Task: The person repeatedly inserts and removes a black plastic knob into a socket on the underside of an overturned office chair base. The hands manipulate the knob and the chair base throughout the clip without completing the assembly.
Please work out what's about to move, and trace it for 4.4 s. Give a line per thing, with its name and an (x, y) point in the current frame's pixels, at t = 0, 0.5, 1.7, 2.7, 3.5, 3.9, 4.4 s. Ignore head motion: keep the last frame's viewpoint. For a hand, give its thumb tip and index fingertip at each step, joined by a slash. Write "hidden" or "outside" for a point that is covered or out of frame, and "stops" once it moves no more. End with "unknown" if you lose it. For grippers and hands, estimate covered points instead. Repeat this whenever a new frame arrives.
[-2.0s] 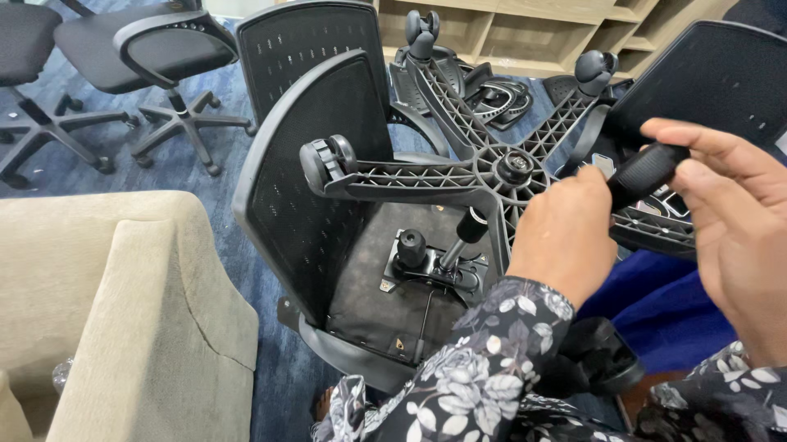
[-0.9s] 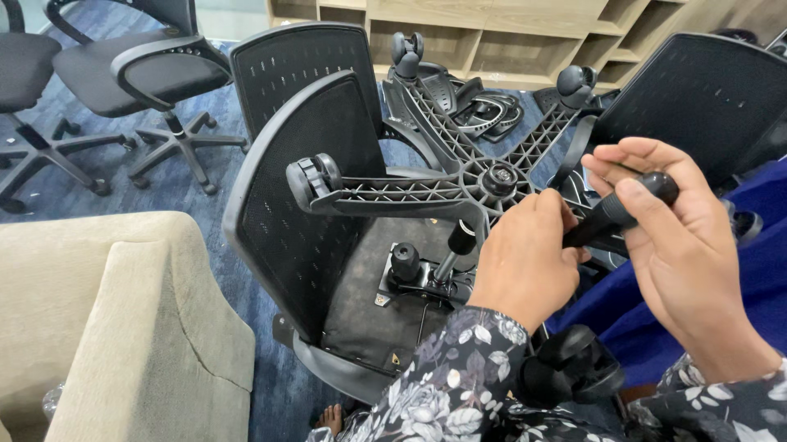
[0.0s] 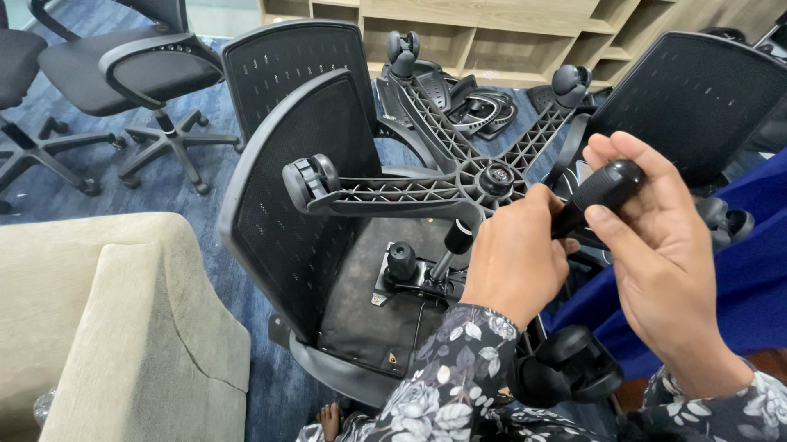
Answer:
black-handled screwdriver: (588, 201) (580, 195) (581, 199) (582, 185) (538, 185) (526, 185) (545, 198)
left hand: (564, 237)/(552, 209) (569, 255)/(561, 187) (554, 240)/(556, 204) (569, 226)/(547, 196) (550, 232)/(513, 210) (525, 229)/(545, 205) (561, 250)/(520, 229)
right hand: (599, 212)/(616, 147) (596, 205)/(609, 138) (581, 209)/(618, 141) (595, 168)/(620, 145) (528, 173)/(544, 128) (547, 173)/(530, 135) (554, 180)/(556, 162)

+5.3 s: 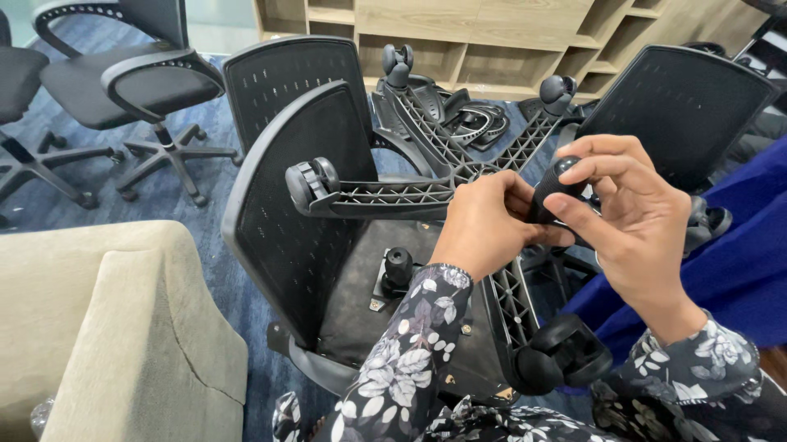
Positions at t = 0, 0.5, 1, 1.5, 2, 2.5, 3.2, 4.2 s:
black-handled screwdriver: (551, 196) (543, 197) (575, 211) (628, 203) (632, 203) (632, 200) (588, 255) (580, 262)
black mesh-back office chair: (341, 258) (341, 258) (341, 258) (341, 258) (341, 258) (347, 242) (352, 240) (336, 254)
left hand: (566, 241)/(528, 211) (542, 240)/(531, 213) (487, 266)/(493, 237) (486, 274)/(476, 285) (468, 272)/(461, 288) (432, 258)/(422, 291) (331, 259)/(345, 270) (525, 315)/(530, 337)
right hand: (556, 200)/(567, 179) (577, 181)/(572, 148) (587, 209)/(628, 166) (651, 192)/(713, 158) (648, 199)/(719, 169) (639, 188)/(708, 152) (619, 218)/(602, 227) (669, 246)/(636, 245)

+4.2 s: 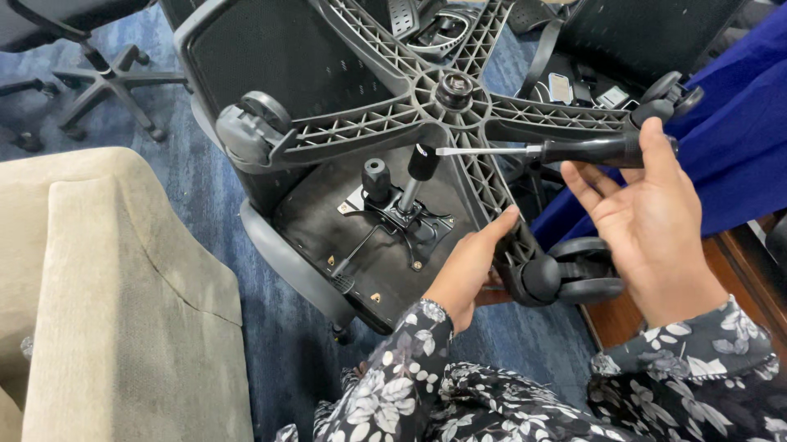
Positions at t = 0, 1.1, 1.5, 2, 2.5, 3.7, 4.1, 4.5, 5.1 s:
black-handled screwdriver: (566, 151) (580, 112) (574, 110) (566, 114) (552, 110) (569, 115) (560, 120) (562, 125) (560, 116)
five-legged chair base with casters: (453, 97) (458, 114) (469, 110) (469, 106) (469, 106) (452, 95) (450, 99) (449, 100) (457, 99)
black mesh-back office chair: (314, 172) (337, 193) (338, 170) stops
left hand: (509, 209)/(514, 235) (567, 287)/(522, 247) (581, 307)/(536, 258) (535, 290)/(516, 226) (529, 151)/(526, 116) (537, 155)/(544, 124) (548, 169)/(522, 134) (532, 163)/(544, 119) (533, 166)/(519, 147)
right hand: (658, 121)/(623, 127) (625, 62)/(607, 83) (624, 48)/(601, 70) (590, 69)/(575, 80) (556, 82)/(575, 43) (618, 74)/(601, 48) (610, 78)/(594, 64) (601, 88)/(605, 66) (595, 95)/(590, 57)

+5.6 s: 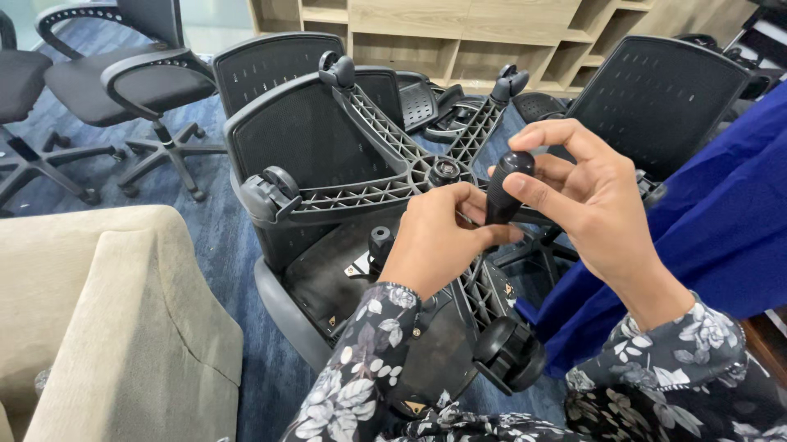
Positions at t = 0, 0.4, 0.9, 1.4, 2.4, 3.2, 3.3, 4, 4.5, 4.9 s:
black-handled screwdriver: (504, 194) (505, 193) (528, 187) (526, 196) (520, 201) (512, 200) (516, 199) (508, 190) (523, 200) (536, 201)
left hand: (517, 238)/(489, 223) (501, 240)/(466, 231) (499, 227)/(506, 199) (525, 241)/(530, 210) (515, 249)/(497, 224) (533, 249)/(507, 218) (528, 237)/(526, 198) (508, 239)/(485, 200) (505, 252)/(501, 210) (524, 241)/(516, 209)
right hand: (516, 180)/(519, 146) (532, 174)/(513, 150) (572, 154)/(543, 134) (562, 172)/(544, 145) (538, 189)/(534, 162) (531, 192)/(527, 157) (535, 184)/(530, 160) (530, 177)/(522, 156) (553, 180)/(522, 151) (570, 172)/(526, 146)

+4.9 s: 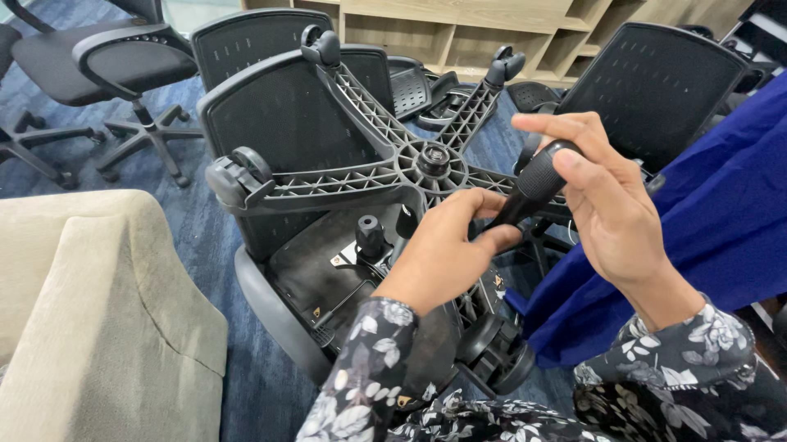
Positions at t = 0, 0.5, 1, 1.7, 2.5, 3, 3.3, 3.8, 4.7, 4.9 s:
black-handled screwdriver: (531, 190) (528, 191) (521, 178) (512, 191) (518, 195) (522, 193) (503, 187) (518, 198) (520, 189) (518, 187)
left hand: (517, 233)/(510, 198) (513, 243)/(515, 196) (498, 229)/(513, 196) (523, 251)/(480, 230) (517, 249)/(487, 235) (523, 247)/(505, 220) (516, 227)/(484, 206) (520, 246)/(492, 220) (510, 231)/(496, 206) (517, 232)/(489, 211)
right hand: (569, 159)/(523, 130) (574, 168)/(570, 130) (559, 159)/(535, 128) (525, 178)/(548, 135) (538, 174)/(550, 140) (545, 165)/(541, 127) (545, 163)/(520, 131) (541, 164)/(509, 167) (543, 158)/(525, 136) (537, 178)/(552, 132)

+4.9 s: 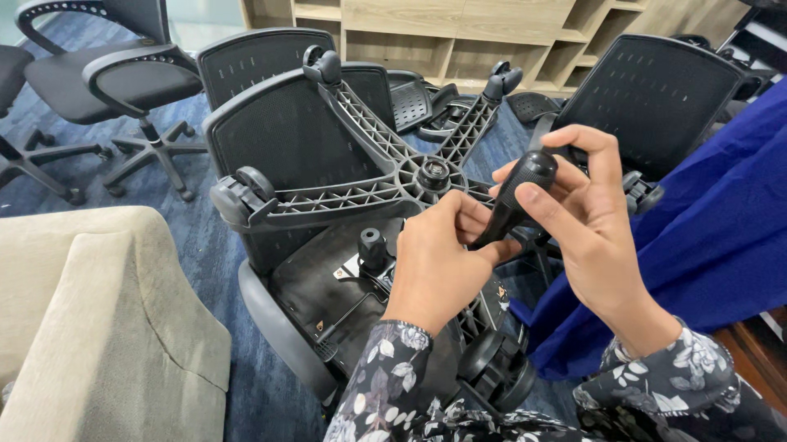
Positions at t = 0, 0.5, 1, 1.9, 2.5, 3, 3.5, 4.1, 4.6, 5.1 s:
five-legged chair base with casters: (430, 180) (434, 180) (436, 180) (426, 179) (416, 175) (417, 170) (424, 174) (436, 179) (440, 172) (441, 174)
left hand: (514, 247)/(486, 227) (490, 250)/(498, 220) (529, 260)/(496, 212) (485, 247)/(499, 204) (506, 233)/(512, 204) (521, 236)/(531, 195) (510, 264)/(492, 227) (514, 267)/(504, 235) (517, 251)/(509, 227) (511, 248)/(514, 224)
right hand: (531, 195)/(545, 150) (554, 194)/(527, 160) (532, 179)/(525, 152) (533, 176)/(505, 147) (533, 164)/(506, 143) (551, 163)/(542, 134) (527, 185)/(524, 166) (524, 196)/(524, 168) (531, 193)/(541, 154) (551, 187)/(531, 151)

